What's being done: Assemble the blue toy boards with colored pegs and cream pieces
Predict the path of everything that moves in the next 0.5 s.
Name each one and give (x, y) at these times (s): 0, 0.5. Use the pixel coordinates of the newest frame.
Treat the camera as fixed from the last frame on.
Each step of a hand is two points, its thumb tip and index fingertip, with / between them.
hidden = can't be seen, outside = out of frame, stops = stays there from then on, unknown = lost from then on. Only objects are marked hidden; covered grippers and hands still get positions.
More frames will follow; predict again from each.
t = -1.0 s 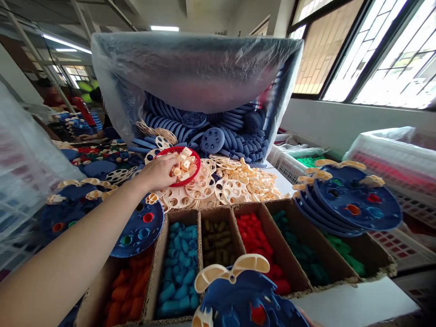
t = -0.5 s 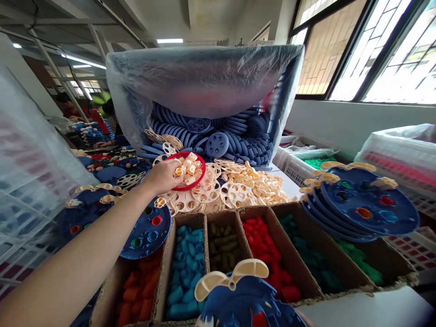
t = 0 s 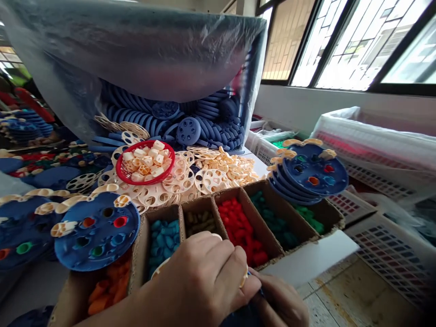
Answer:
blue toy board with cream ears: (247, 307) (238, 317)
small cream plastic piece: (243, 276) (228, 282)
left hand: (257, 281)/(248, 267) (238, 295)/(235, 283)
right hand: (255, 294)/(245, 271) (251, 299)/(240, 279)

